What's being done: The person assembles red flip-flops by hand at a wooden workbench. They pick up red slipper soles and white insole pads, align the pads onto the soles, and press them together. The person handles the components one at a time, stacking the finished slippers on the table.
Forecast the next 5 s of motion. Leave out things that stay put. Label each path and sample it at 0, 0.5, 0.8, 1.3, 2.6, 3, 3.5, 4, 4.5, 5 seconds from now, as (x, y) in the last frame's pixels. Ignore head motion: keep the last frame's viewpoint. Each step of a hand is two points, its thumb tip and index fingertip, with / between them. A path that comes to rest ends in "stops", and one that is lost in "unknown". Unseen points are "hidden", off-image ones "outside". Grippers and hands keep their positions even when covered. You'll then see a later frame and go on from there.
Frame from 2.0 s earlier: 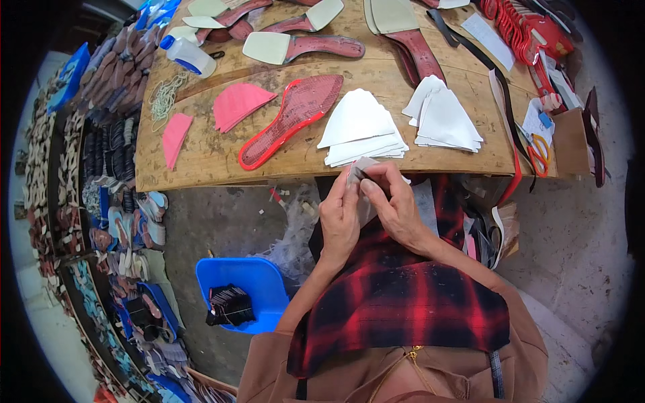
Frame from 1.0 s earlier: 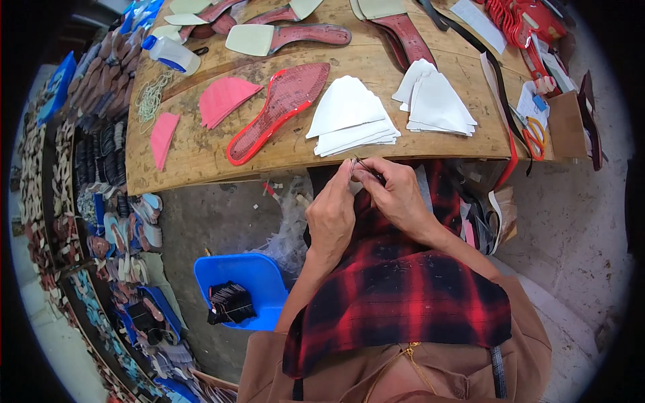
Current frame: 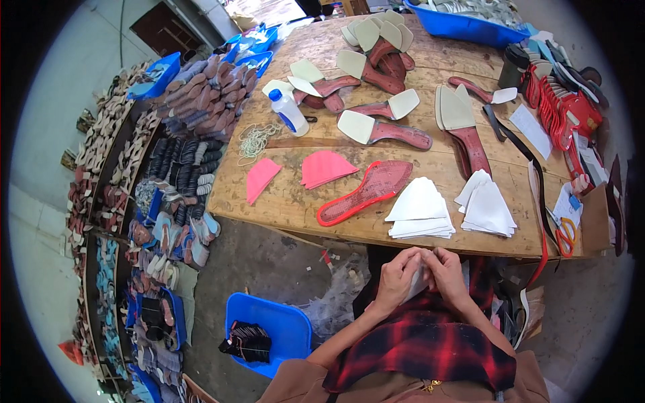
black thread snips: (439, 267) (452, 273) (459, 276) (510, 209) (432, 258) (442, 254) (443, 262) (446, 264) (450, 266) (453, 267)
white toe cover with red back: (416, 279) (398, 253) (431, 285) (427, 271) (423, 278) (426, 265) (422, 284) (422, 269) (400, 247) (413, 299)
left hand: (415, 256)/(418, 251) (375, 225)/(380, 220) (426, 260)/(432, 254) (421, 274)/(424, 262) (419, 261)/(421, 250) (420, 259)/(422, 245) (419, 261)/(428, 253) (417, 250)/(422, 245) (376, 224)/(380, 222) (401, 260)/(414, 255)
right hand: (424, 256)/(425, 267) (504, 305)/(509, 296) (445, 278)/(450, 273) (502, 207)/(506, 200) (428, 261)/(430, 256) (432, 255)/(430, 254) (435, 263)/(435, 259) (429, 270)/(433, 267) (491, 307)/(497, 296) (440, 263)/(442, 261)

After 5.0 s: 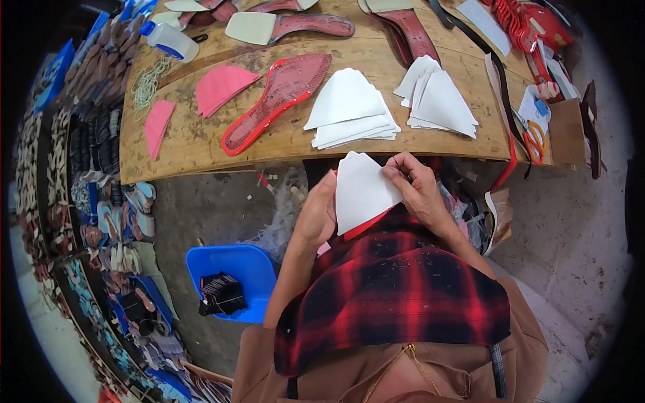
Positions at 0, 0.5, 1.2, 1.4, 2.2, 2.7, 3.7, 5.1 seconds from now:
red-edged maroon sole: (278, 99) (278, 99) (278, 99) (278, 99) (278, 99) (278, 99) (278, 99) (260, 86)
black thread snips: (405, 175) (394, 97) (390, 205) (379, 179) (380, 173) (393, 180) (412, 170) (452, 99)
white toe cover with red back: (363, 222) (334, 199) (376, 173) (374, 186) (379, 192) hidden hidden (432, 105)
white scalloped toe cover: (361, 191) (347, 109) stops
left hand: (335, 177)/(352, 166) (332, 193)/(333, 180) (361, 183)/(368, 166) (361, 179)/(370, 166) (370, 183)/(370, 164) (371, 190)/(376, 167) (388, 176)/(389, 164) (267, 91)/(255, 82)
right hand: (387, 173)/(389, 170) (383, 94)/(392, 92) (378, 208)/(378, 193) (386, 185)/(380, 174) (384, 181)/(383, 177) (385, 179)/(384, 171) (395, 171)/(398, 181) (439, 106)/(455, 99)

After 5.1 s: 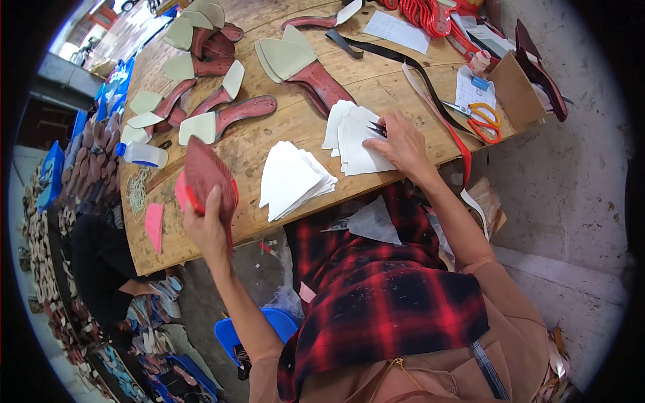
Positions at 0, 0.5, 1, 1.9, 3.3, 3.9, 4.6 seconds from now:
red-edged maroon sole: (211, 188) (363, 197) (357, 205) (353, 200) (321, 268) (344, 213) (348, 206)
black thread snips: (379, 129) (396, 152) (388, 166) (382, 167) (385, 168) (389, 175) (384, 173)
white toe cover with red back: (363, 143) (368, 152) (348, 173) (340, 177) (351, 175) (332, 178) (337, 176)
left hand: (217, 190)/(209, 183) (363, 221)/(363, 203) (357, 229)/(359, 213) (356, 214)/(349, 198) (302, 251)/(320, 224) (342, 230)/(345, 218) (350, 217)/(343, 195)
right hand: (368, 142)/(383, 126) (378, 156)/(368, 150) (378, 162)/(364, 174) (368, 170)/(355, 172) (372, 160)/(368, 166) (372, 175)/(360, 182) (366, 175)/(362, 182)

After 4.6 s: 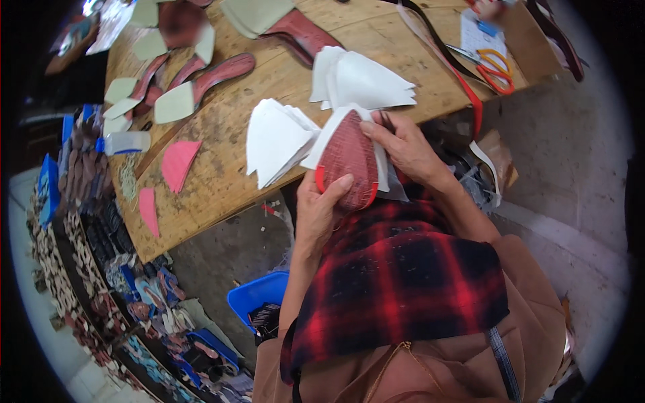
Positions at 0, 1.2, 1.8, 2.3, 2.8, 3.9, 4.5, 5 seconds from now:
red-edged maroon sole: (347, 163) (174, 165) (175, 184) stops
maroon sole with cream toe: (287, 24) (287, 24) (287, 24) (288, 18) (277, 12) outside outside (256, 32)
red and white binding strip: (473, 100) (416, 13) (390, 125) (361, 125) (359, 99) (446, 142) (382, 87) (457, 133)
black thread snips: (386, 124) (422, 16) (390, 86) (366, 96) (367, 74) (352, 87) (364, 49) (374, 108)
white toe cover with red back: (333, 129) (178, 143) (175, 149) stops
stack of white toe covers: (359, 81) (359, 81) (359, 81) (359, 81) (359, 81) (352, 61) (338, 71) (347, 87)
left hand: (349, 176)/(340, 151) (157, 155)/(139, 163) (264, 6)/(224, 2) outside outside outside outside (186, 11)/(184, 12)
right hand: (365, 127)/(361, 135) (418, 20)/(425, 21) (381, 95)/(382, 92) (342, 107)/(339, 102) (347, 81)/(347, 83) (357, 93)/(348, 63) (350, 60)/(355, 61) (371, 102)/(362, 85)

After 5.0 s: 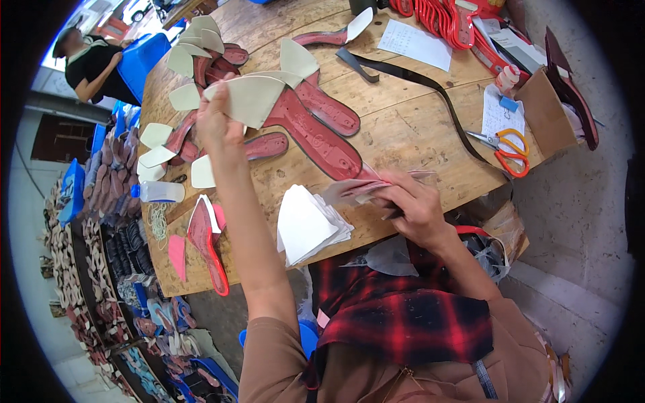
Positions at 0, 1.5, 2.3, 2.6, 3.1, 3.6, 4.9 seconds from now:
maroon sole with cream toe: (289, 118) (357, 266) (359, 264) (358, 240) (363, 264) (353, 255) (389, 266)
red and white binding strip: (466, 231) (393, 246) (380, 233) (377, 209) (395, 249) (407, 229) (394, 239)
black thread snips: (393, 212) (409, 221) (396, 211) hidden hidden hidden hidden
stack of white toe covers: (371, 187) (383, 167) stops
left hand: (221, 84)/(219, 82) (294, 211)/(291, 208) (299, 211)/(294, 207) (302, 195)/(297, 190) (352, 292)/(349, 241) (357, 244)/(384, 263) (398, 303)/(399, 261)
right hand: (391, 203)/(384, 192) (385, 228)/(384, 225) (369, 216)/(372, 220) (367, 213)/(381, 216) (412, 238)/(412, 236) (402, 253)/(390, 265) (421, 212)/(390, 227)

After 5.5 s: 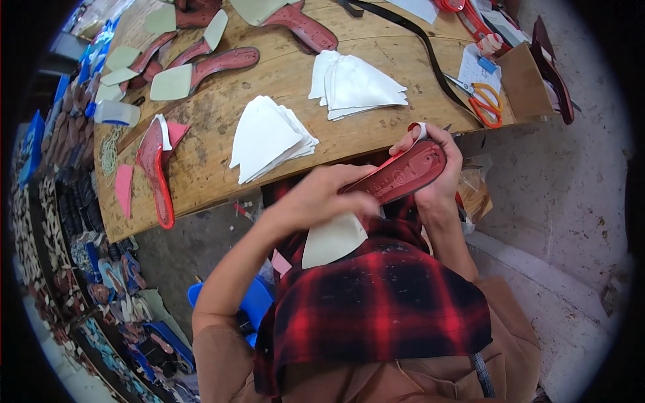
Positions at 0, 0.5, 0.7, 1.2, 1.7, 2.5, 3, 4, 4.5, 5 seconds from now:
maroon sole with cream toe: (375, 193) (361, 203) (308, 154) (345, 195) (302, 154) (378, 179) (311, 94) (318, 202) (325, 213) (339, 227)
red and white binding strip: (408, 143) (403, 124) (327, 80) (391, 122) (395, 154) (400, 139) (440, 179) (356, 172) (339, 170) (334, 184)
black thread snips: (444, 131) (433, 120) (379, 83) (433, 88) (474, 176) (434, 162) (358, 136) (370, 159) (374, 167) (367, 155)
left hand: (370, 198)/(371, 172) (337, 207)/(345, 199) (353, 188)/(319, 107) (380, 230)/(381, 155) (360, 156)/(346, 94) (356, 82)/(353, 72) (253, 79)/(271, 76) (314, 246)/(313, 197) (342, 278)/(328, 215) (351, 301)/(319, 230)
right hand: (432, 129)/(412, 136) (419, 114)/(393, 129) (353, 71)/(324, 68) (402, 72)/(384, 83) (444, 159)/(422, 160) (405, 150)/(390, 135) (315, 164)/(325, 79) (319, 214)/(312, 181) (350, 167)/(352, 179) (347, 161)/(343, 168)

